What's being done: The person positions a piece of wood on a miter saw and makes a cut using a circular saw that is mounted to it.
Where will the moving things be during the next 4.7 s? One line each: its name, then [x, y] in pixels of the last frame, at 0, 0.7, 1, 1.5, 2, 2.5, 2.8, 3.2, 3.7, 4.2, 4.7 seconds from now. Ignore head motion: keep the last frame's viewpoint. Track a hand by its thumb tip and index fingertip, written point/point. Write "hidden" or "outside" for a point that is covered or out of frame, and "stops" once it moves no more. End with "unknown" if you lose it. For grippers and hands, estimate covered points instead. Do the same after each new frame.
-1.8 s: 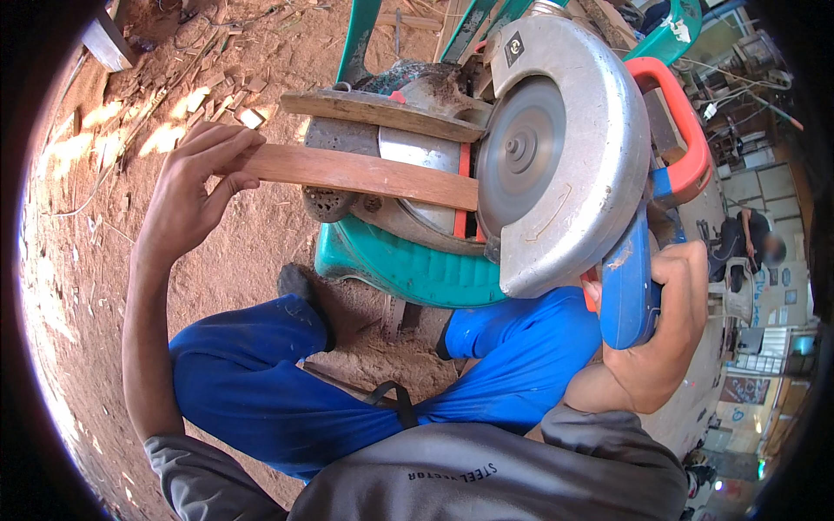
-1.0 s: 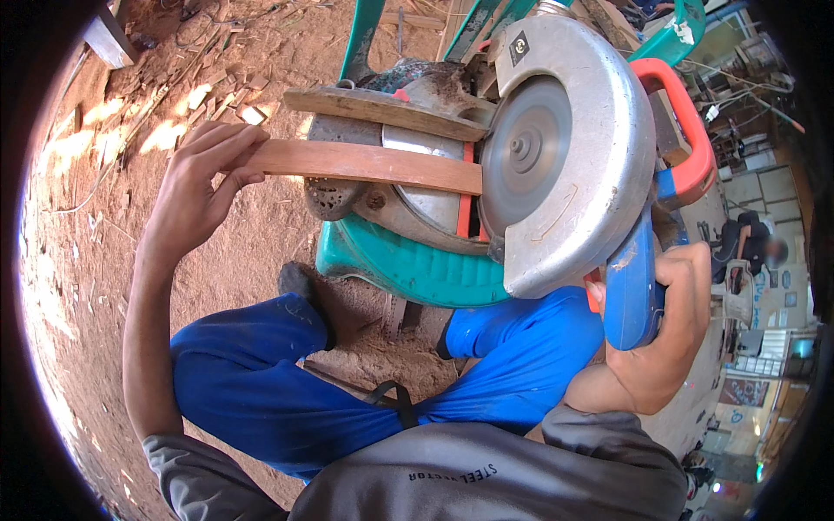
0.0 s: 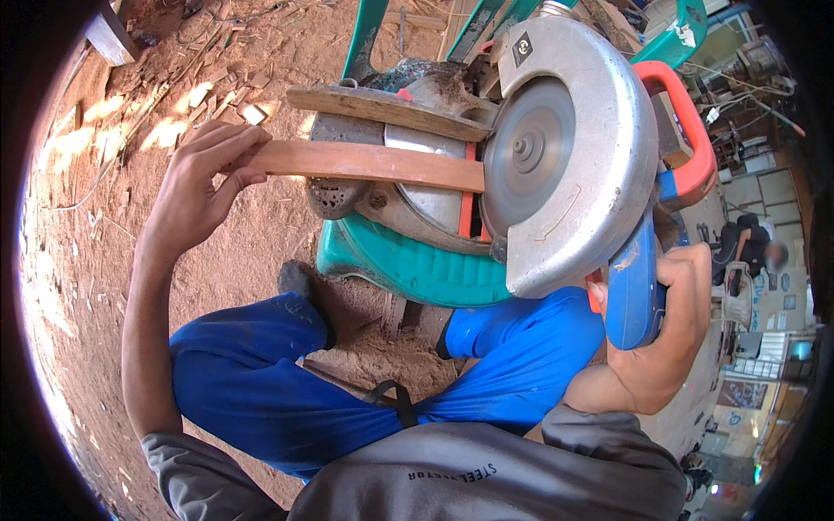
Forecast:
miter saw head with blue handle: [596, 160] [595, 161] [595, 161] [595, 162] [594, 161] [599, 163] [598, 162] [598, 160] [600, 159] [608, 158] [624, 148]
reddish wooden slat: [356, 162] [356, 170] [355, 174] [354, 175] [351, 176] [352, 177] [351, 178] [352, 174] [351, 176] [346, 175] [356, 171]
left hand: [256, 174]/[262, 131] [251, 178]/[260, 135] [252, 179]/[261, 136] [247, 180]/[261, 138] [251, 181]/[260, 135] [252, 182]/[260, 136] [255, 188]/[259, 141] [251, 184]/[256, 152] [251, 183]/[255, 151] [250, 184]/[251, 151] [264, 185]/[259, 147]
right hand: [609, 280]/[641, 273] [611, 283]/[641, 272] [602, 284]/[646, 269] [605, 283]/[650, 269] [600, 296]/[655, 265] [602, 291]/[656, 263] [602, 291]/[662, 263] [604, 290]/[655, 264] [607, 284]/[663, 262] [618, 283]/[669, 257] [648, 272]/[700, 237]

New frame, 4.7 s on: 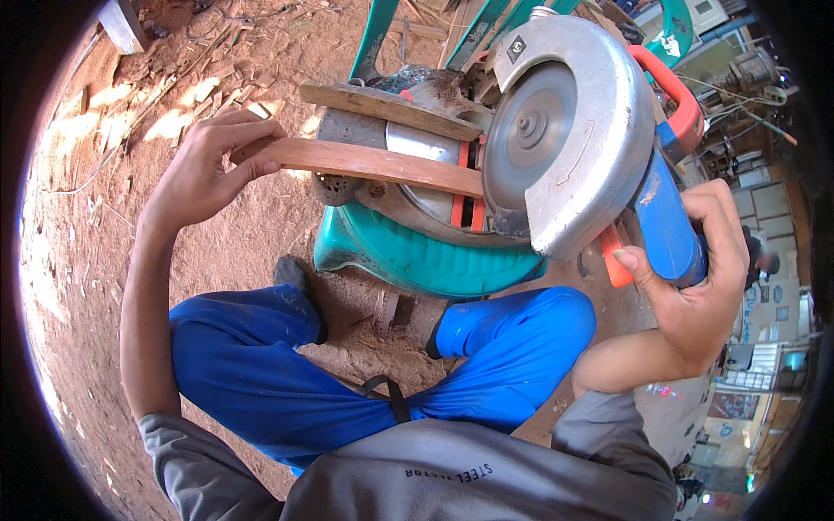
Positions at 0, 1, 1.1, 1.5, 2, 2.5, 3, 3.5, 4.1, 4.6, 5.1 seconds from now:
miter saw head with blue handle: [599, 139] [595, 149] [595, 147] [596, 148] [597, 148] [596, 147] [597, 148] [586, 143] [613, 121] stops
reddish wooden slat: [361, 162] [359, 161] [360, 161] [360, 160] [364, 163] [363, 161] [362, 160] [381, 170] [349, 169] [339, 161] [345, 155]
left hand: [275, 167]/[273, 134] [282, 167]/[279, 135] [282, 168]/[280, 137] [277, 173]/[276, 131] [292, 177]/[295, 131] [294, 175]/[296, 128] [278, 175]/[281, 127] [268, 179]/[272, 138] [239, 165]/[246, 130] [245, 146]/[253, 114] [240, 143]/[250, 111]
right hand: [625, 250]/[671, 215] [617, 258]/[656, 231] [617, 254]/[655, 230] [618, 254]/[656, 232] [618, 255]/[656, 231] [622, 251]/[655, 230] [623, 251]/[657, 227] [638, 234]/[676, 206] [701, 214]/[726, 160] [797, 220]/[767, 156] [742, 172]/[728, 141]

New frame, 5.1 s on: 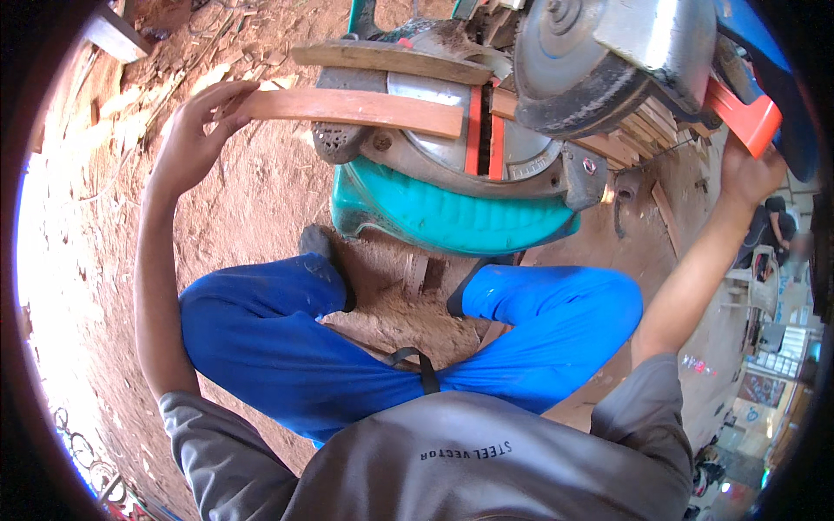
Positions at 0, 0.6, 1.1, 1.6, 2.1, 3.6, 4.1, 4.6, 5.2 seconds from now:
miter saw head with blue handle: [639, 46] [639, 46] [639, 46] [639, 46] [639, 46] [637, 27] [626, 51] [623, 68] [635, 80]
reddish wooden slat: [341, 107] [351, 102] [439, 124] stops
reddish wooden slat: [504, 104] [597, 150] [590, 187] [566, 208] [541, 222] [374, 100] [360, 85] [357, 97] [370, 88]
left hand: [242, 115]/[250, 83] [268, 120]/[268, 83] [314, 108]/[321, 67] [425, 242]/[448, 167] [423, 245]/[438, 199] [444, 118]/[449, 42] [446, 114]/[455, 62] [398, 119]/[402, 73] [420, 110]/[423, 67]
right hand: [780, 127]/[763, 93] [609, 183]/[617, 158] [608, 222]/[615, 188] [593, 243]/[597, 201] [575, 253]/[578, 210] unknown

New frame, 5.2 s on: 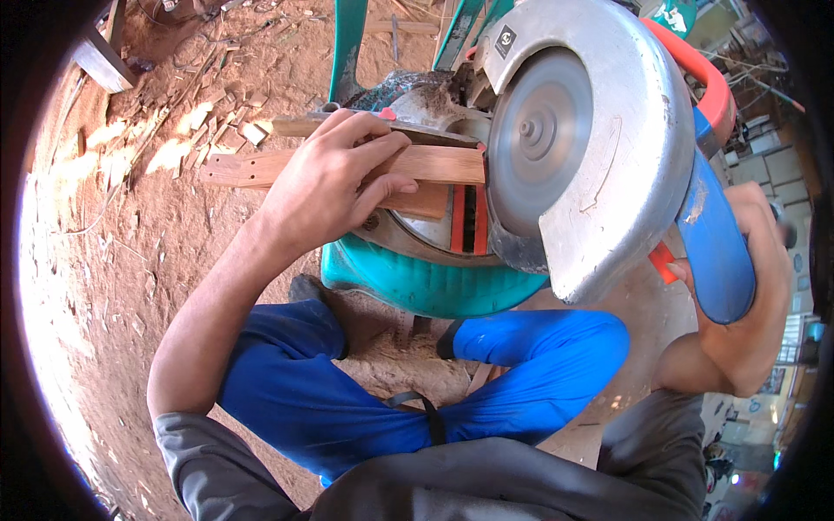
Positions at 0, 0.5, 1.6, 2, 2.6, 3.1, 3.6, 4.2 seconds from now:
left hand: [402, 186]/[404, 140] [411, 189]/[414, 143] [411, 185]/[415, 141] [411, 188]/[415, 146] stops

